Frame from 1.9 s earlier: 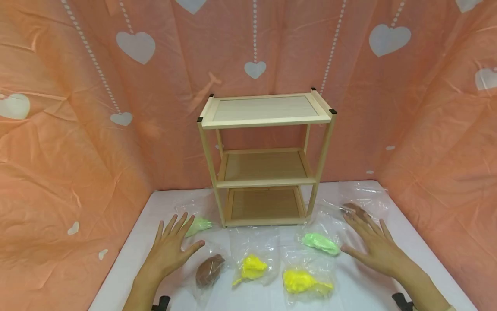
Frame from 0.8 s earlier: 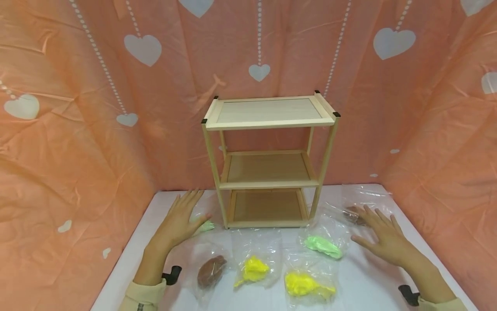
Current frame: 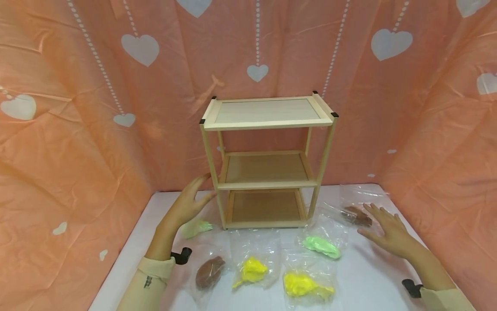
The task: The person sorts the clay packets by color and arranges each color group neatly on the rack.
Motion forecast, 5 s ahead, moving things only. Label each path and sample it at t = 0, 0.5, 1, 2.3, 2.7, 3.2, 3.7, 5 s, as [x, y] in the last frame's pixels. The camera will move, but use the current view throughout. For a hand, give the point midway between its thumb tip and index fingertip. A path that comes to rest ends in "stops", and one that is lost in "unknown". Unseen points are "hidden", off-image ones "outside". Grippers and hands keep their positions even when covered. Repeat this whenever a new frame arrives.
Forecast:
brown clay packet: [356, 216] [356, 216] [356, 216] [356, 216] [358, 213] [367, 194] [368, 175] [370, 116]
right hand: [359, 218] [362, 216] [367, 217] [363, 223] [366, 219] [374, 202] [378, 184] [380, 124]

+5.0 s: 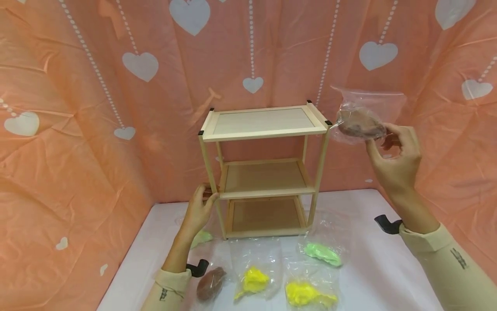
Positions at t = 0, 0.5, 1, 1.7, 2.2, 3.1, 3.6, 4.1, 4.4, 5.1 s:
brown clay packet: [361, 124] [330, 108] [306, 103] [290, 106] [288, 115] stops
right hand: [371, 131] [345, 114] [321, 107] [303, 110] [301, 114] [307, 114] [317, 128] [292, 169] [274, 196] [244, 238]

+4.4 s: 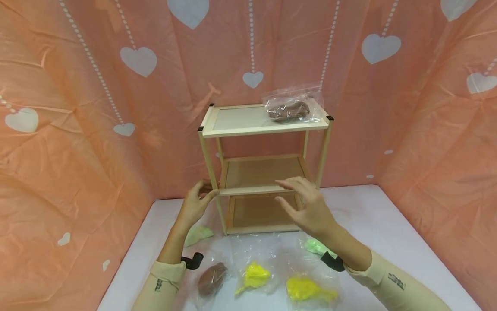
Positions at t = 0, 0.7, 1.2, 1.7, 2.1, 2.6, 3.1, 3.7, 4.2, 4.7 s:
brown clay packet: [212, 279] [212, 279] [212, 279] [212, 279] [212, 279] [212, 281] [214, 283] [226, 282] [233, 275] [244, 264]
right hand: [274, 192] [244, 234] [230, 254] [224, 264] [219, 265] [218, 270] [222, 278] [228, 270] [240, 267] [252, 257]

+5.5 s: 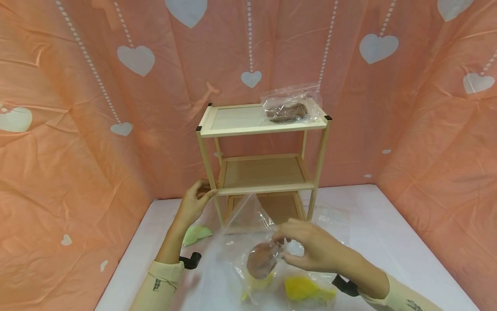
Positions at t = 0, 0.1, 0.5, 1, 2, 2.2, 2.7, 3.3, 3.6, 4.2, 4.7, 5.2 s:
brown clay packet: [262, 258] [265, 259] [270, 242] [268, 205] [253, 116] [250, 107] [244, 103] [239, 113] stops
right hand: [273, 249] [276, 249] [286, 233] [290, 195] [274, 116] [270, 109] [259, 101] [250, 108] [250, 112] [250, 108] [257, 112] [270, 131]

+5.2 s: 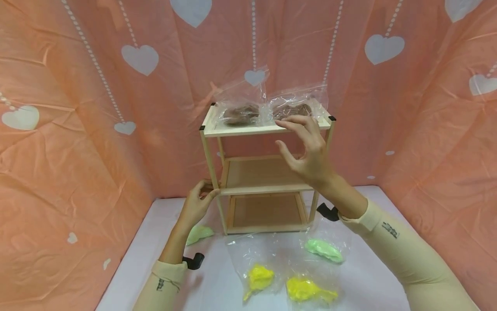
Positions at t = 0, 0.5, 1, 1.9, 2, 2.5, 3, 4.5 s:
right hand: [274, 132] [285, 160] [298, 181] [319, 208] [320, 210] [326, 227] [327, 245] [330, 256]

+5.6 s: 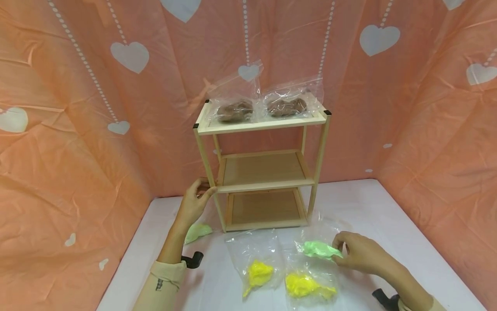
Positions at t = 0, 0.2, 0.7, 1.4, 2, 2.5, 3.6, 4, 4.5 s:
green clay packet: [321, 250] [321, 251] [312, 263] [305, 267] [300, 255] [283, 222] [256, 178] [249, 176] [244, 175]
right hand: [331, 258] [331, 261] [323, 272] [319, 272] [310, 256] [294, 223] [266, 182] [259, 178] [252, 176]

